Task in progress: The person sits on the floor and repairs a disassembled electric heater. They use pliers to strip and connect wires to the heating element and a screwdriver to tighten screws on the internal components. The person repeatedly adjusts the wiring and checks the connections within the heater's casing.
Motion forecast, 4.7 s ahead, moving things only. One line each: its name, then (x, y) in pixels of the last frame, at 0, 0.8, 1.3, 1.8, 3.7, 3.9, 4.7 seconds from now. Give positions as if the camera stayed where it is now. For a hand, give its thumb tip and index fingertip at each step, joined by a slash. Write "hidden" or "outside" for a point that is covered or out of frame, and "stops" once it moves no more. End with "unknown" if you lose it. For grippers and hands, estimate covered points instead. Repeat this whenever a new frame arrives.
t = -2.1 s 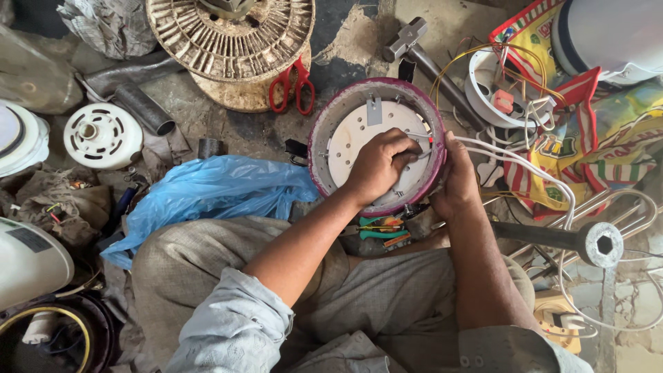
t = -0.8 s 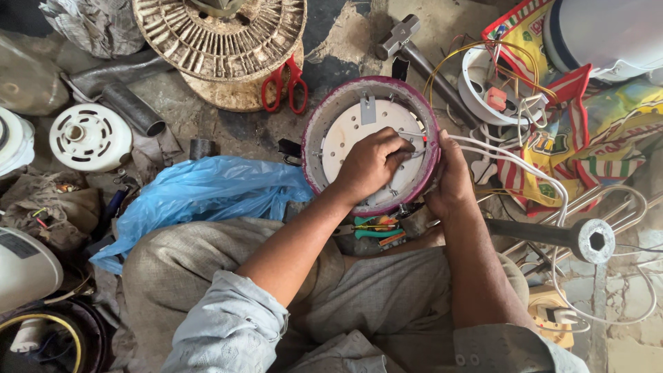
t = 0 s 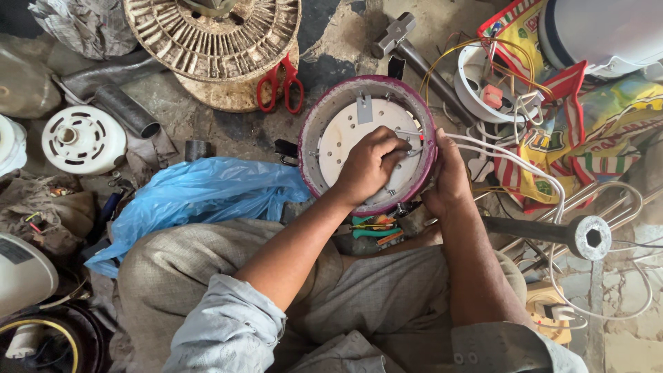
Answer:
round magenta heater casing with white cord: (367, 144) (365, 143) (369, 148) (366, 161) (313, 129) (308, 136) (315, 130)
black pipe with hex socket end: (549, 233) (549, 233) (549, 233) (549, 233) (648, 268) hidden hidden
left hand: (406, 156)/(408, 147) (405, 156)/(412, 144) (403, 118)/(445, 96) (371, 169)/(393, 121) (300, 104)/(281, 56) (298, 101)/(276, 52) (303, 90)/(289, 49)
right hand: (444, 132)/(416, 131) (443, 130)/(415, 130) (438, 125)/(416, 121) (408, 151)/(399, 125) (661, 299)/(651, 292) (620, 295)/(617, 290) unknown

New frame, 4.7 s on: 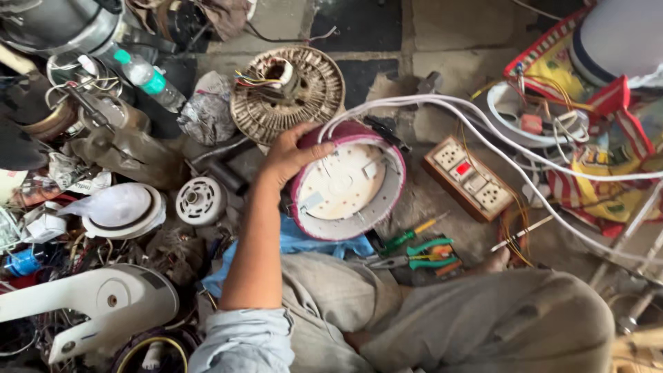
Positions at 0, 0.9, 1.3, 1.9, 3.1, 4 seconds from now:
green-handled long-nose pliers: (416, 257) (433, 270) (348, 208) (353, 185) (359, 186) (352, 192)

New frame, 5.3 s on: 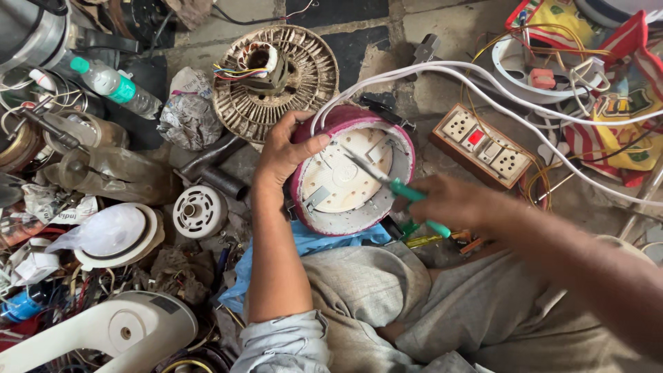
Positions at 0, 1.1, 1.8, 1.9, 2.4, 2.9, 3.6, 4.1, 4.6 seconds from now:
round magenta heater casing with white cord: (351, 171) (358, 169) (354, 171) (352, 170) (355, 169) (372, 174) (388, 195) (356, 205) (320, 190)
green-handled long-nose pliers: (396, 186) (416, 318) stops
green-handled screwdriver with yellow shaft: (432, 200) (432, 200) (432, 200) (432, 200) (432, 200) (432, 200) (429, 202) (425, 204) (351, 203)
left hand: (323, 141)/(317, 118) (345, 132)/(324, 113) (337, 138)/(317, 126) (337, 140)/(315, 127) (340, 139)/(321, 111) (329, 154)/(339, 103) (335, 148)/(380, 129) (311, 175)/(299, 154) (258, 150)/(266, 157)
right hand: (407, 218)/(393, 210) (388, 197)/(401, 182) (344, 142)/(342, 149) (340, 144)/(346, 147) (424, 226)/(418, 217) (423, 223)/(419, 211) (446, 258)/(437, 243) (397, 224)/(402, 201) (333, 213)/(347, 198)

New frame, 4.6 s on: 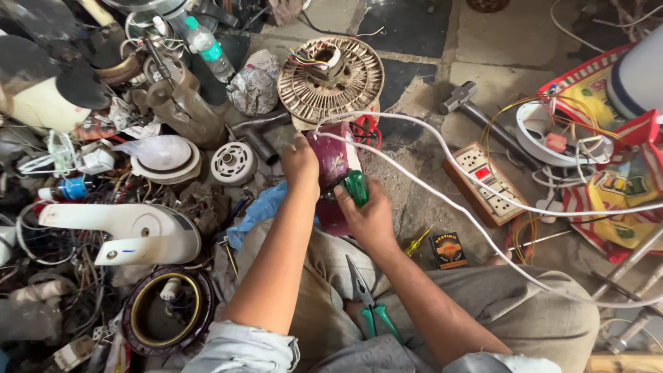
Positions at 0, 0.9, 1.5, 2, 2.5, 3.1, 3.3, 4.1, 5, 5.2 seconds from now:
green-handled screwdriver with yellow shaft: (354, 188) (394, 183) (395, 184) (390, 186) (389, 186) (394, 188) (393, 190) (390, 187) stops
left hand: (301, 131)/(305, 142) (325, 120)/(328, 126) (328, 120)/(334, 126) (332, 126)/(337, 132) (337, 128)/(339, 135) (330, 129)/(335, 135) stops
right hand: (338, 190)/(353, 186) (398, 189)/(405, 187) (405, 191)/(409, 189) (397, 189)/(401, 189) (394, 187)/(395, 197) (391, 197)/(395, 188) (389, 198)/(392, 190) (390, 197)/(394, 189) (385, 201)/(382, 185) (398, 202)/(383, 179)

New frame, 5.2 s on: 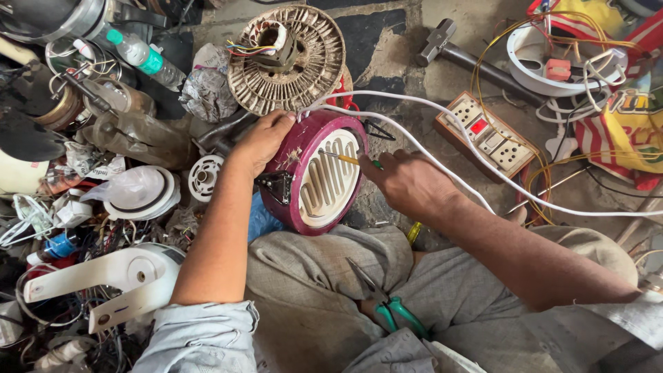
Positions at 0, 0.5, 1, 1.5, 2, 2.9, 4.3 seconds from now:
green-handled screwdriver with yellow shaft: (369, 164) (372, 160) (365, 154) (361, 150) (367, 154) (372, 164) (375, 169)
left hand: (292, 116)/(299, 120) (292, 152)/(304, 144) (297, 146)/(305, 139) (289, 149)/(303, 149) (291, 150)/(304, 150) (289, 154)/(303, 153) (287, 142)/(303, 140)
right hand: (385, 177)/(363, 155) (372, 174)/(363, 154) (367, 166)/(357, 146) (366, 162)/(355, 144) (370, 161)/(362, 153) (365, 159)/(364, 168) (353, 167)/(359, 171)

